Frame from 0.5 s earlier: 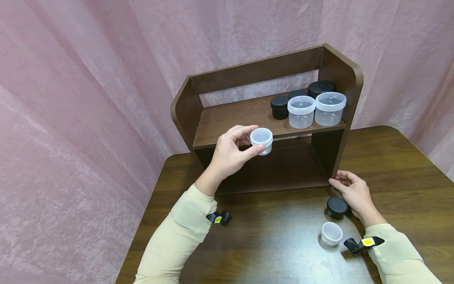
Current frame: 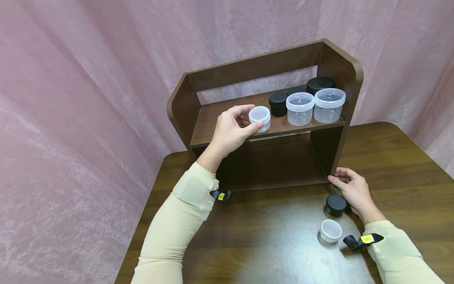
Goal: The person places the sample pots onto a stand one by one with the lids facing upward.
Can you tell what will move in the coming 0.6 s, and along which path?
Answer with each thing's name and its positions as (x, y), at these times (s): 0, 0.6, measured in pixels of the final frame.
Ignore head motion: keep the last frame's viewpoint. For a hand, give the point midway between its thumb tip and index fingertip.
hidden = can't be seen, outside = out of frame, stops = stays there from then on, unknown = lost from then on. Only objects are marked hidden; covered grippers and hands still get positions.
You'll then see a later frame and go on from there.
small clear plastic pot: (260, 119) (275, 115)
left hand: (257, 116) (271, 113)

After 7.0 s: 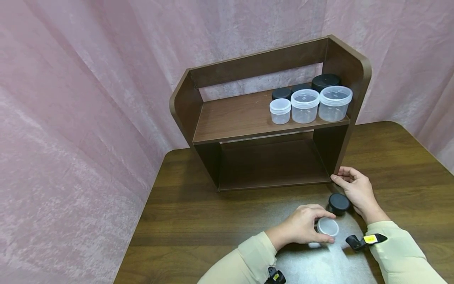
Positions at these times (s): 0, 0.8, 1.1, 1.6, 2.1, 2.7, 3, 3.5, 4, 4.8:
small clear plastic pot: (327, 229) (308, 221) (299, 216) (282, 202) (264, 176) (245, 130) (246, 112) (255, 104) (260, 104) (263, 104)
left hand: (332, 228) (312, 220) (303, 215) (284, 201) (265, 172) (244, 127) (245, 109) (254, 99) (259, 99) (261, 101)

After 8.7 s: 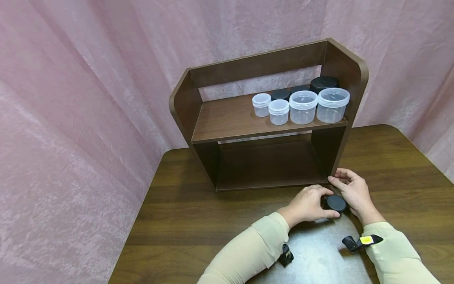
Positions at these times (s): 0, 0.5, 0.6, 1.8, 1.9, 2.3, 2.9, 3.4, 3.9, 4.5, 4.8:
small black plastic pot: (336, 205) (335, 204) (334, 204) (317, 198) (315, 197) (305, 191) (301, 187) (296, 182) (287, 173) (282, 168) (282, 164)
left hand: (333, 204) (335, 205) (335, 205) (317, 195) (315, 194) (306, 190) (300, 186) (295, 180) (285, 172) (280, 167) (278, 164)

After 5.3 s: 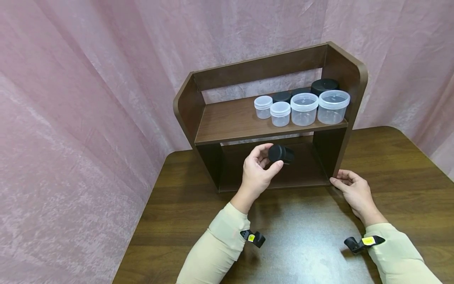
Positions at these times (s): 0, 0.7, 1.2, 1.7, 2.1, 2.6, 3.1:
small black plastic pot: (280, 155) (278, 142) (261, 118) stops
left hand: (275, 154) (272, 141) (257, 115) stops

